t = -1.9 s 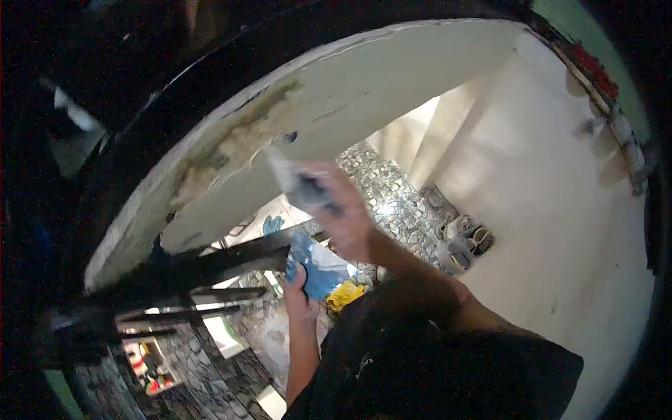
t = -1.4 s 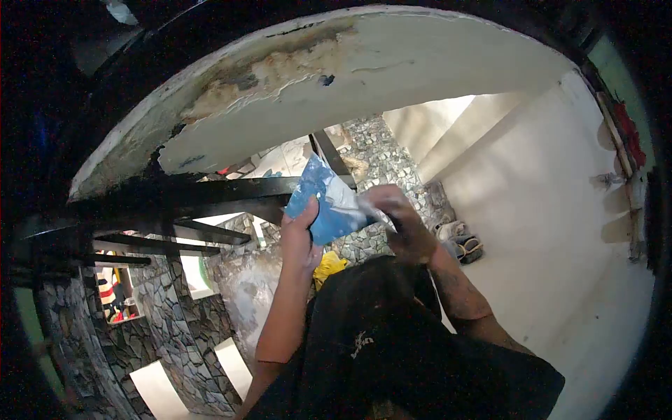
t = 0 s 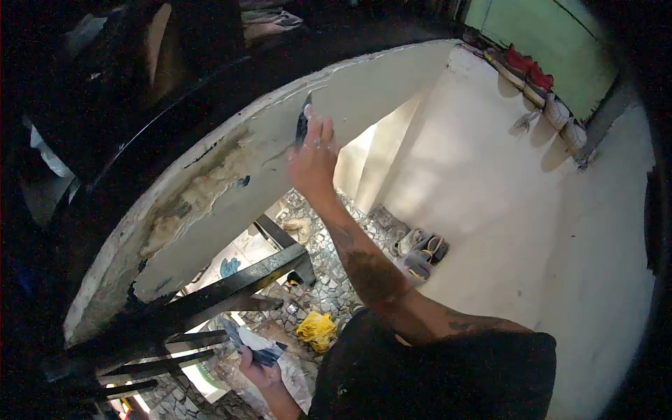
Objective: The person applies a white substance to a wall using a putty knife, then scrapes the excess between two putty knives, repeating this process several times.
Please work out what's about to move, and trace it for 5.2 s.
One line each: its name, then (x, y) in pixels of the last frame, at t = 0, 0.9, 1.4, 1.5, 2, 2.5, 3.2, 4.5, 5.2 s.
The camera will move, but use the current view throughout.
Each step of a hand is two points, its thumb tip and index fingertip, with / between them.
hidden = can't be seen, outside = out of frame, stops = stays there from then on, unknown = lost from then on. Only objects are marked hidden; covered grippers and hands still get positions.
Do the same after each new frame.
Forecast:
shiny blue putty knife: (253, 342) (271, 342) (264, 344) (268, 342) (275, 321) (275, 343) (262, 347) (263, 313) (267, 352)
dark putty knife: (303, 121) (342, 97) (257, 142) (236, 169) (319, 316) (380, 141) (256, 171) (320, 317) (349, 116)
left hand: (244, 350)/(243, 334) (260, 351)/(259, 336) (254, 353)/(253, 337) (257, 350)/(256, 335) (262, 328)/(258, 317) (269, 353)/(262, 334) (254, 357)/(252, 341) (257, 327)/(245, 331) (254, 359)/(255, 351)
right hand: (295, 149)/(314, 108) (330, 118)/(352, 91) (254, 171)/(272, 124) (243, 195)/(248, 146) (326, 322)/(301, 315) (377, 146)/(382, 132) (251, 193)/(267, 152) (342, 322)/(317, 319) (341, 131)/(355, 110)

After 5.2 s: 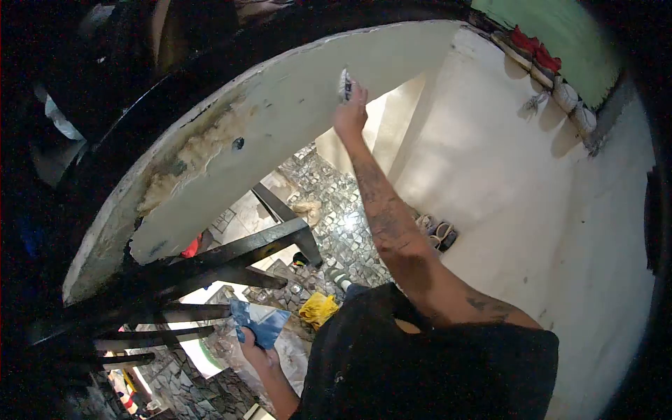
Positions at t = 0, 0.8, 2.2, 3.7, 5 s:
shiny blue putty knife: (258, 321) (245, 289) (248, 311) (259, 316) (261, 294)
dark putty knife: (345, 86) (265, 252) (288, 111) (354, 86) (310, 280)
left hand: (244, 328)/(246, 320) (230, 297)/(231, 285) (236, 320)/(238, 308) (246, 321)/(250, 306) (246, 299)/(247, 286)
right hand: (338, 101)/(351, 80) (285, 266)/(256, 236) (281, 133)/(296, 97) (342, 101)/(360, 79) (317, 274)/(302, 272)

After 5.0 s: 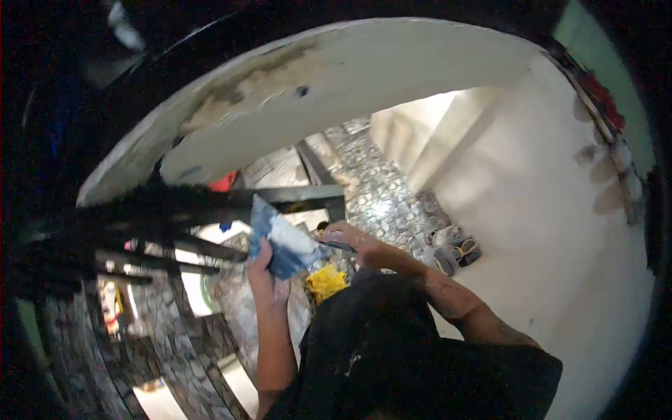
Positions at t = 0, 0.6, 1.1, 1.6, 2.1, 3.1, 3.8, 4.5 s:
shiny blue putty knife: (281, 241) (276, 257) (270, 264) (260, 253) (282, 226) (264, 271) (259, 275) (261, 257)
dark putty knife: (334, 243) (438, 56) (282, 77) (303, 238) (312, 235) (330, 46) (412, 55) (239, 101)
left hand: (265, 242)/(269, 230) (259, 257)/(264, 244) (253, 267)/(258, 254) (245, 254)/(247, 245) (266, 232)/(268, 230) (247, 271)/(252, 264) (243, 275)/(249, 268) (242, 259)/(248, 252)
right hand: (343, 239)/(329, 232) (425, 64)/(446, 54) (286, 99)/(299, 56) (315, 249)/(295, 227) (338, 241)/(311, 232) (311, 66)/(342, 38) (403, 64)/(422, 48) (247, 130)/(252, 83)

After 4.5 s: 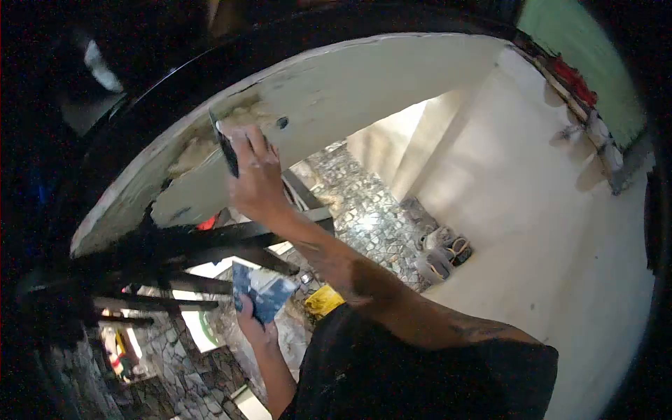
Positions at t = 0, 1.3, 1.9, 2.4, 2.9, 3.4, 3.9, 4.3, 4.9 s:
shiny blue putty knife: (261, 291) (276, 298) (269, 266) (261, 267) (254, 261) (281, 270) (276, 256) (276, 264) (283, 246)
dark putty knife: (224, 144) (397, 56) (311, 211) (332, 241) (356, 224) (412, 47) (432, 78) (385, 62) (324, 205)
left hand: (244, 295)/(248, 287) (266, 303)/(267, 286) (253, 273)/(255, 261) (249, 270)/(248, 264) (241, 268)/(238, 263) (266, 270)/(264, 264) (261, 257)/(261, 252) (262, 264)/(260, 258) (265, 249)/(265, 240)
right hand: (234, 172)/(234, 125) (380, 71)/(406, 51) (325, 235)/(311, 195) (345, 250)/(312, 238) (372, 235)/(358, 205) (399, 66)/(418, 48) (415, 81)/(430, 65) (375, 78)/(395, 52) (339, 223)/(317, 188)

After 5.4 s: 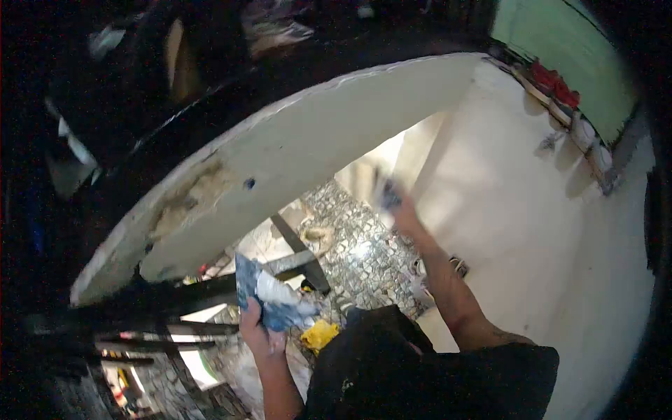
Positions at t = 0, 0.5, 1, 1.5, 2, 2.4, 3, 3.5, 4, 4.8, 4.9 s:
shiny blue putty knife: (271, 295) (286, 279) (281, 281) (283, 301) (247, 317) (267, 306) (309, 257) (301, 269) (282, 322) (255, 333) (258, 331)
dark putty knife: (385, 192) (397, 90) (359, 100) (295, 130) (267, 286) (315, 298) (411, 81) (357, 96) (251, 156) (311, 302) (305, 310)
left hand: (253, 299)/(255, 283) (267, 278)/(272, 268) (265, 283)/(270, 275) (265, 303)/(267, 291) (235, 320)/(231, 311) (254, 310)/(253, 298) (298, 256)/(295, 244) (288, 267)/(288, 255) (270, 326)/(267, 314) (244, 336)/(242, 329) (248, 336)/(247, 330)
right hand: (385, 201)/(380, 182) (387, 104)/(403, 84) (352, 120)/(367, 87) (288, 153)/(304, 109) (282, 304)/(261, 269) (324, 299)/(306, 290) (404, 94)/(416, 76) (348, 115)/(366, 81) (250, 182)/(261, 133) (331, 309)/(298, 308) (325, 318)/(294, 313)

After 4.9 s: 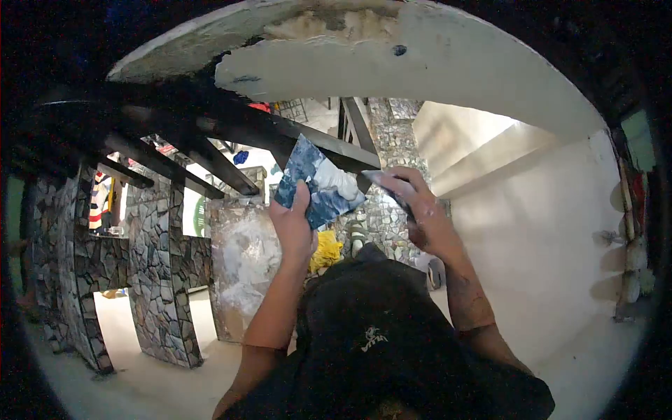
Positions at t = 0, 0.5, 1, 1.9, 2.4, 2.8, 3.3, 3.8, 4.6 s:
shiny blue putty knife: (317, 186) (330, 170) (403, 163) (361, 180) (328, 199) (373, 166) (363, 167) (342, 165) (367, 181)
dark putty knife: (391, 191) (436, 193) (541, 138) (397, 214) (542, 119) (523, 120) (432, 196) (450, 192) (547, 83)
left hand: (304, 184)/(304, 179) (320, 166)/(310, 166) (395, 148)/(391, 144) (351, 175)/(342, 173) (318, 192)/(313, 186) (361, 155)/(361, 151) (352, 158)/(351, 154) (328, 157)/(318, 158) (361, 169)/(357, 164)
right hand: (400, 212)/(380, 185) (452, 210)/(448, 180) (545, 153)/(551, 134) (409, 242)/(396, 215) (541, 128)/(550, 111) (529, 138)/(535, 112) (441, 218)/(427, 180) (458, 209)/(458, 174) (538, 84)/(556, 83)

